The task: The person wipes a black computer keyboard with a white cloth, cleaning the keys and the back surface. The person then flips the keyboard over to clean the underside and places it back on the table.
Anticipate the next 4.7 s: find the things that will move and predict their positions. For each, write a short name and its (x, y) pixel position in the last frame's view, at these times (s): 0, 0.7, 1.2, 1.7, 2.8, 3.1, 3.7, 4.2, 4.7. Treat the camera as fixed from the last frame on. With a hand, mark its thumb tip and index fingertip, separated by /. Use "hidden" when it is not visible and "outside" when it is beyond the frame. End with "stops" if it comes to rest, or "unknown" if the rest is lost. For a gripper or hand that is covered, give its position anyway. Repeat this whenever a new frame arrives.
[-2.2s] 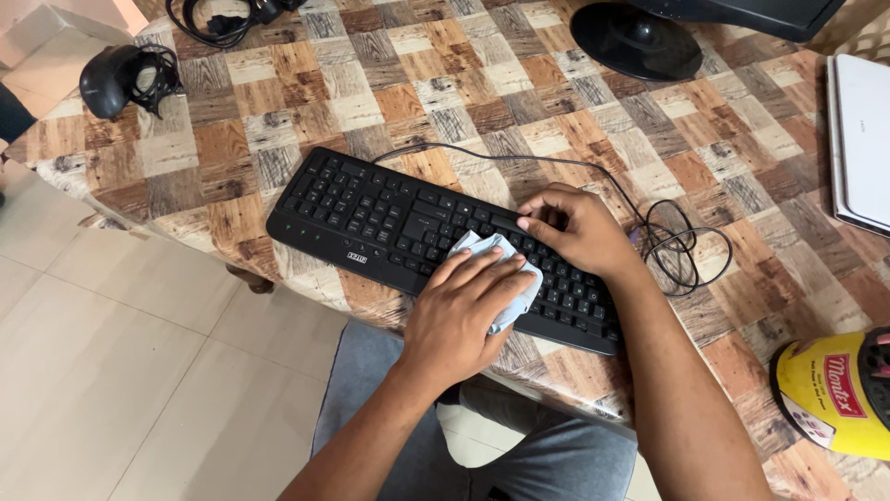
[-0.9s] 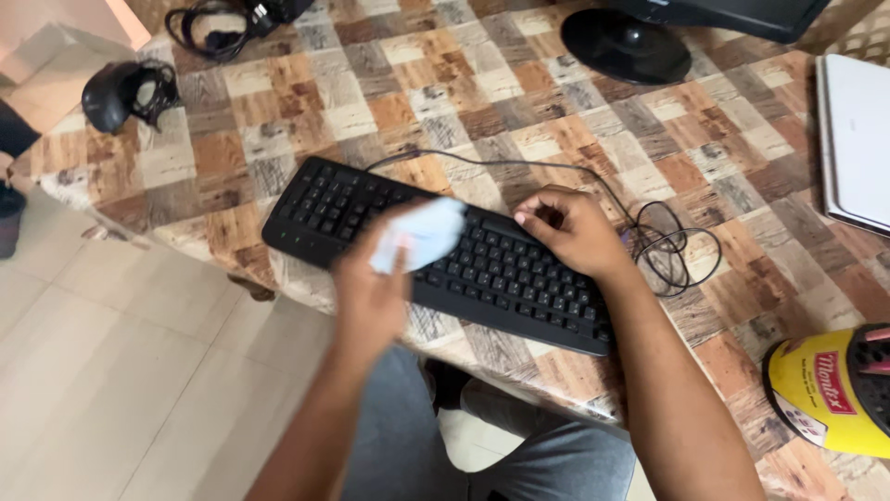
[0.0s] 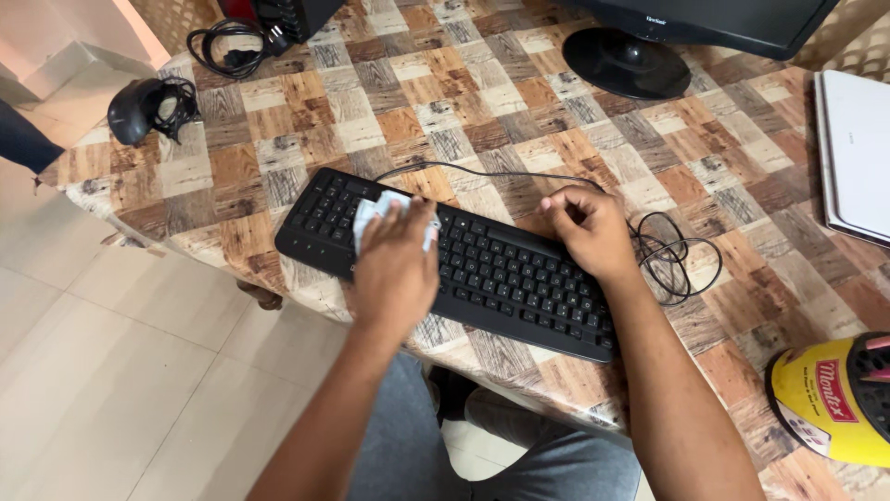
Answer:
pale blue-white cloth: (394, 225) (504, 280) (500, 275) (540, 281) (527, 295) (522, 303) (549, 284) (583, 300) (533, 311)
left hand: (433, 236)/(427, 202) (424, 208)/(419, 178) (433, 222)/(431, 192) (431, 228)/(426, 191) (432, 237)/(426, 196) (433, 238)/(425, 197) (427, 229)/(422, 196) (557, 327)/(561, 267) (537, 314)/(540, 282)
right hand: (546, 205)/(547, 212) (548, 190)/(552, 200) (448, 289)/(513, 236) (543, 291)/(569, 243) (545, 294)/(529, 264) (539, 280)/(539, 240) (600, 250)/(605, 242) (668, 272)/(670, 264) (579, 333)/(583, 291)

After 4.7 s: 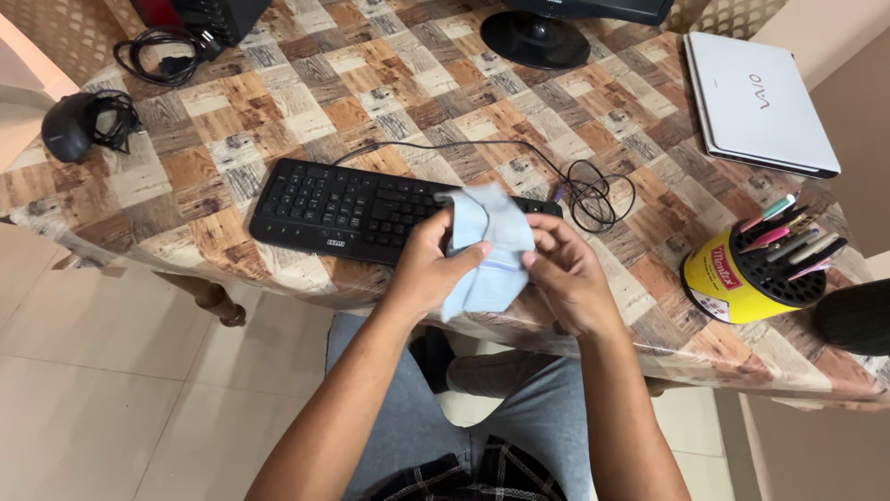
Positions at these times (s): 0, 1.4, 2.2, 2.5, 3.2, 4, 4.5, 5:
pale blue-white cloth: (487, 250) (488, 224) (482, 227) (483, 225) (487, 233) (509, 207) (496, 222) (511, 203)
left hand: (490, 248)/(489, 222) (469, 214)/(464, 191) (415, 193)/(391, 163) (417, 193)/(392, 163) (413, 195)/(389, 164) stops
right hand: (526, 255)/(523, 222) (526, 240)/(537, 215) (443, 263)/(457, 194) (475, 223)/(468, 204) (488, 214)/(482, 210) (518, 193)/(490, 203) (450, 260)/(477, 185) (509, 219)/(490, 184)

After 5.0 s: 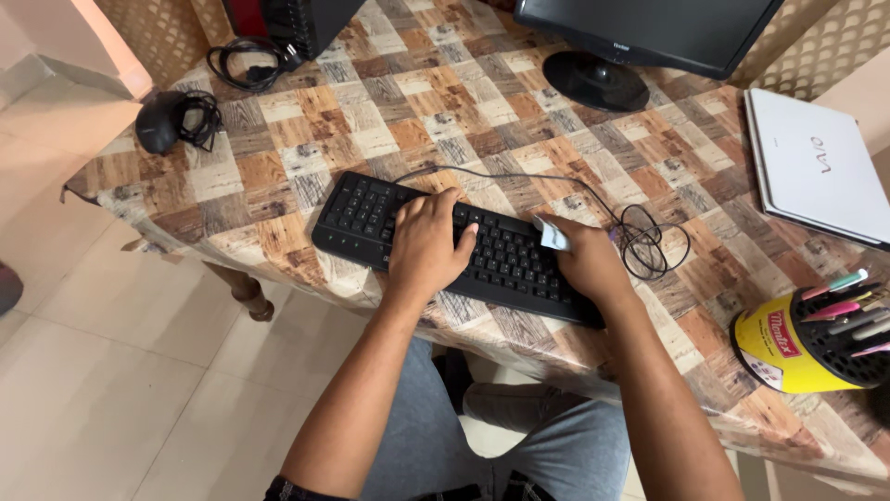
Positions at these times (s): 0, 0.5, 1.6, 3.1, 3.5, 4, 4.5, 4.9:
pale blue-white cloth: (563, 237) (602, 243) (578, 258) (607, 274) (591, 288) (573, 276) (509, 270) (615, 277)
right hand: (561, 253)/(544, 216) (616, 259)/(593, 215) (564, 278)/(569, 233) (602, 283)/(597, 247) (587, 314)/(588, 262) (566, 303)/(567, 254) (507, 300)/(500, 245) (613, 303)/(615, 261)

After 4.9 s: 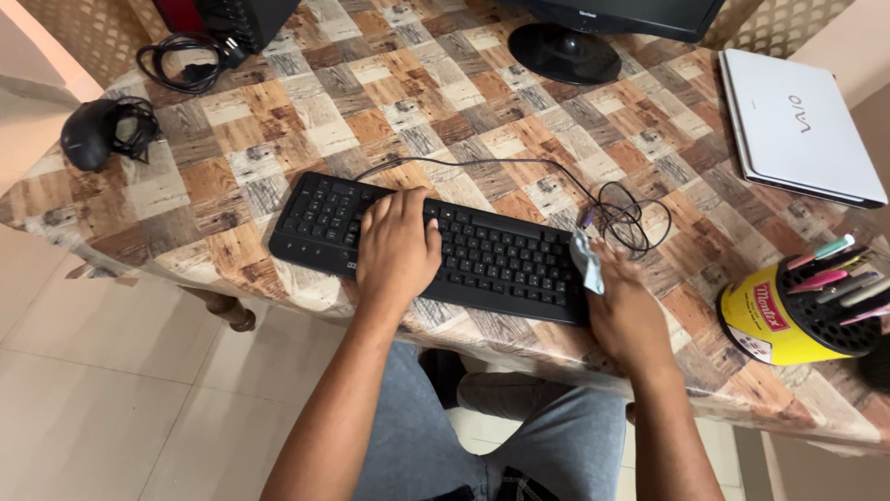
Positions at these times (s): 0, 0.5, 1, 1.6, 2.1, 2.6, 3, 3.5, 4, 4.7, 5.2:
pale blue-white cloth: (591, 259) (478, 267) (590, 235) (478, 257) (529, 265) (528, 279) (518, 280) (492, 245) (528, 260) (496, 298) (369, 221)
left hand: (433, 223)/(422, 191) (419, 229)/(395, 173) (425, 231)/(394, 169) (421, 231)/(393, 178) (485, 256)/(475, 219) (526, 295)/(522, 259) (510, 321)/(540, 261) (488, 241)/(494, 225) (542, 279)/(552, 244) (475, 314)/(523, 303) (375, 235)/(382, 198)
right hand: (591, 286)/(590, 242) (476, 302)/(467, 242) (596, 256)/(593, 220) (490, 279)/(481, 246) (538, 259)/(528, 238) (574, 266)/(577, 240) (573, 269)/(571, 241) (584, 263)/(573, 243) (589, 270)/(578, 228) (562, 268)/(569, 230) (563, 267)/(568, 233)

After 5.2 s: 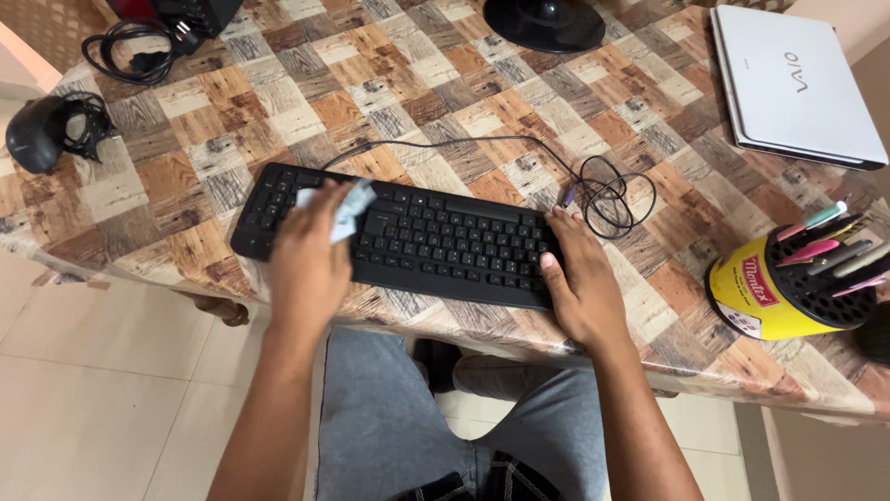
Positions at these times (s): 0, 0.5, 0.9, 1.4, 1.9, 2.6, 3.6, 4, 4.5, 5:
pale blue-white cloth: (338, 210) (444, 240) (467, 200) (512, 258) (282, 186) (412, 245) (284, 198) (285, 168) (293, 189) (337, 237)
left hand: (346, 225)/(350, 185) (464, 262)/(467, 226) (465, 221)/(465, 180) (506, 275)/(539, 254) (288, 199)/(292, 176) (427, 260)/(433, 235) (276, 214)/(289, 175) (288, 184)/(283, 186) (303, 214)/(297, 174) (358, 254)/(348, 221)
right hand: (546, 254)/(552, 216) (542, 254)/(544, 215) (547, 256)/(551, 216) (550, 258)/(550, 217) (539, 258)/(545, 219) (536, 262)/(545, 219) stops

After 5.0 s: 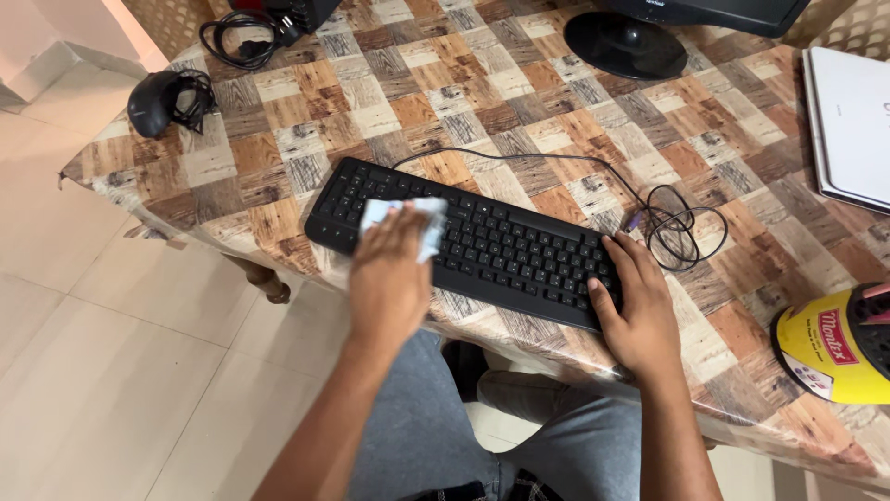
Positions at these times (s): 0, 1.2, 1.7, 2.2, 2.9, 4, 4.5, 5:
pale blue-white cloth: (403, 227) (382, 236) (418, 257) (533, 302) (333, 241) (391, 272) (319, 233) (420, 263)
left hand: (420, 246)/(416, 213) (376, 249)/(387, 214) (423, 278)/(435, 249) (519, 320)/(552, 305) (315, 257)/(344, 234) (389, 279)/(407, 269) (312, 242)/(327, 224) (431, 270)/(438, 248)

